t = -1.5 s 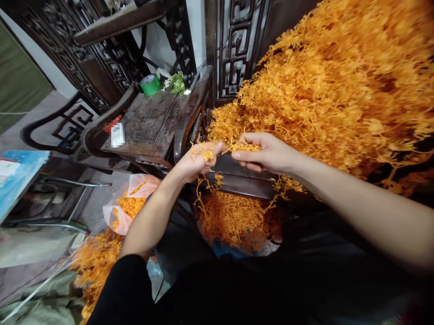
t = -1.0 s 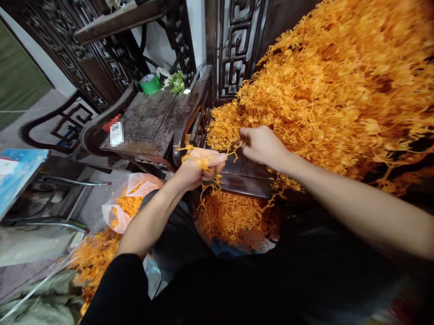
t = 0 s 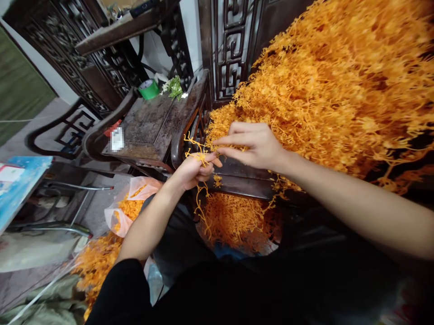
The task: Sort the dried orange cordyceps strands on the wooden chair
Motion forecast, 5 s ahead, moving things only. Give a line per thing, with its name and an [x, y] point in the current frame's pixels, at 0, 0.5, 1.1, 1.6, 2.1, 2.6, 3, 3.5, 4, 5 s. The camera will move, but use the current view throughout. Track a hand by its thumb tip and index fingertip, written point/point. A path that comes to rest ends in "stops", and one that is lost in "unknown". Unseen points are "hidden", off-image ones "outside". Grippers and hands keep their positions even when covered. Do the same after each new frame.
thin, mostly bare orange sprig: [202, 161] [213, 179] [225, 229] hidden hidden hidden hidden hidden hidden hidden
bushy orange branching sprig: hidden hidden hidden hidden hidden [425, 142] outside hidden hidden [213, 134]
left hand: [218, 153]/[218, 164] [233, 177]/[224, 189] [222, 225]/[226, 225] [229, 228]/[232, 230] [230, 224]/[232, 226] [287, 219]/[280, 213] [268, 199]/[267, 198] [238, 224]/[237, 219] [318, 205]/[302, 204] [218, 134]/[217, 139]
right hand: [219, 150]/[211, 144] [231, 139]/[230, 142] [213, 183]/[213, 175] [204, 168]/[208, 165] [218, 145]/[212, 134] [366, 185]/[372, 178] outside unknown

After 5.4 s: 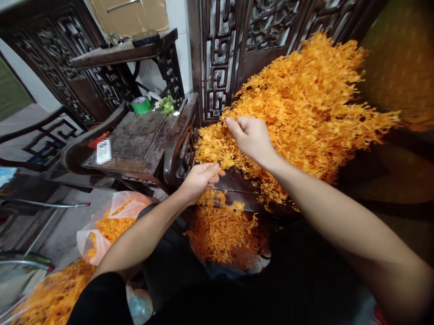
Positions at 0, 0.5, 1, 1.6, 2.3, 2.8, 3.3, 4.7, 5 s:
bushy orange branching sprig: [218, 176] [218, 183] [212, 189] [213, 201] [211, 197] [207, 189] [211, 183] [200, 184] [204, 179]
left hand: [222, 160]/[219, 173] [222, 183]/[219, 190] [221, 185]/[211, 194] [227, 203]/[213, 208] [220, 197]/[207, 204] [214, 191]/[208, 200] [219, 176]/[214, 187] [213, 172]/[207, 179] [210, 160]/[208, 170]
right hand: [225, 115]/[241, 133] [219, 124]/[221, 145] [233, 107]/[235, 123] [220, 138]/[233, 143] [209, 170]/[223, 170] [236, 120]/[240, 133] [212, 155]/[212, 164] [248, 116]/[247, 128] [229, 132]/[220, 129]

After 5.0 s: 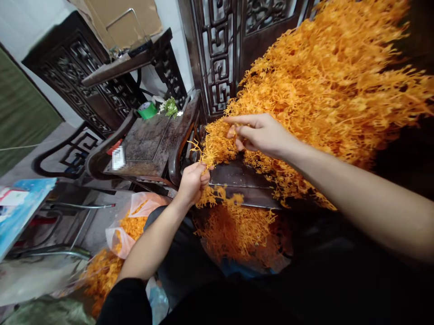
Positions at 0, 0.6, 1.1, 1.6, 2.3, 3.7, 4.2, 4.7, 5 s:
bushy orange branching sprig: [207, 179] [214, 178] [220, 176] [220, 171] [214, 170] [204, 162] [190, 161] [197, 161] [216, 164]
left hand: [210, 159]/[211, 169] [218, 156]/[212, 167] [225, 153]/[220, 167] [217, 148]/[222, 158] [207, 151]/[217, 157] [204, 158]/[208, 150] [187, 159]/[189, 150] [204, 162]/[199, 143] [224, 163]/[223, 156]
right hand: [228, 128]/[220, 126] [203, 160]/[218, 153] [225, 132]/[233, 142] [219, 145]/[214, 145] [213, 153]/[208, 147] [226, 127]/[223, 124] [221, 145]/[221, 141] [218, 171]/[211, 157] [218, 162]/[216, 158]

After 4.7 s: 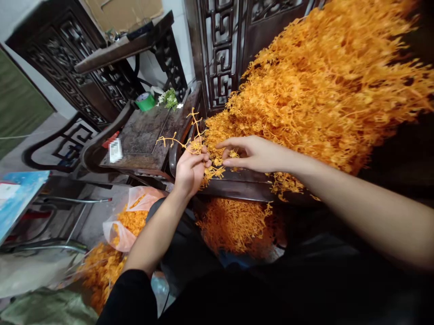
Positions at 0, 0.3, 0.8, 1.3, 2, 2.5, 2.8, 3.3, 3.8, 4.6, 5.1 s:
bushy orange branching sprig: [200, 153] [219, 156] [209, 160] [215, 154] [212, 165] [208, 154] [210, 150] [218, 155] [211, 157] [224, 174] [221, 164]
left hand: [207, 154]/[202, 135] [228, 156]/[226, 149] [216, 154]/[214, 150] [215, 150]/[215, 145] [219, 157]/[216, 142] [211, 145]/[210, 145] [201, 144]/[209, 144] [219, 150]/[218, 146] [209, 153]/[209, 147] [234, 172]/[224, 159] [224, 162]/[216, 160]
right hand: [221, 164]/[214, 150] [222, 155]/[219, 150] [240, 146]/[241, 156] [227, 146]/[230, 140] [223, 177]/[214, 181] [231, 221]/[240, 226] [235, 210]/[240, 215] [230, 154]/[231, 156] [226, 152]/[220, 150] [230, 145]/[232, 150] [227, 156]/[231, 159]

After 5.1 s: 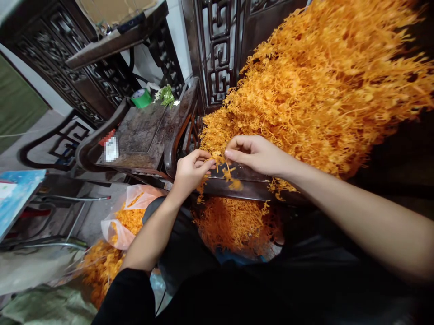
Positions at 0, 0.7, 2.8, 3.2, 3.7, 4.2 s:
bushy orange branching sprig: [216, 164] [173, 147] [194, 165] [205, 165] stops
left hand: [219, 161]/[211, 160] [203, 150]/[207, 144] [205, 146]/[212, 173] [215, 150]/[224, 174] [223, 155]/[230, 187] [213, 155]/[216, 189]
right hand: [221, 156]/[226, 159] [235, 146]/[230, 151] [251, 120]/[244, 132] [218, 158]/[231, 156] [225, 162]/[236, 168] [243, 145]/[245, 148]

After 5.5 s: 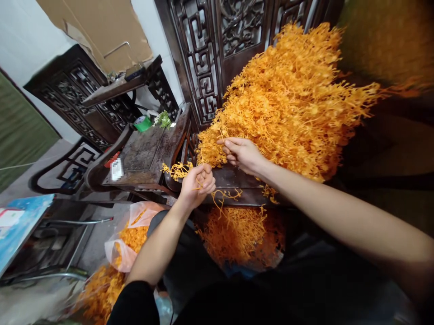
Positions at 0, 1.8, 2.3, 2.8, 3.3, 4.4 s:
bushy orange branching sprig: [198, 179] [206, 174] [217, 183] [223, 191] [220, 197] [207, 177]
left hand: [204, 162]/[208, 172] [232, 170]/[219, 181] [243, 196]/[228, 195] [245, 205]/[233, 206] [246, 215]/[231, 218] [226, 181]/[220, 187]
right hand: [221, 143]/[219, 146] [222, 153]/[231, 159] [214, 173]/[215, 177] [218, 174]/[234, 182] [224, 161]/[225, 167] unknown

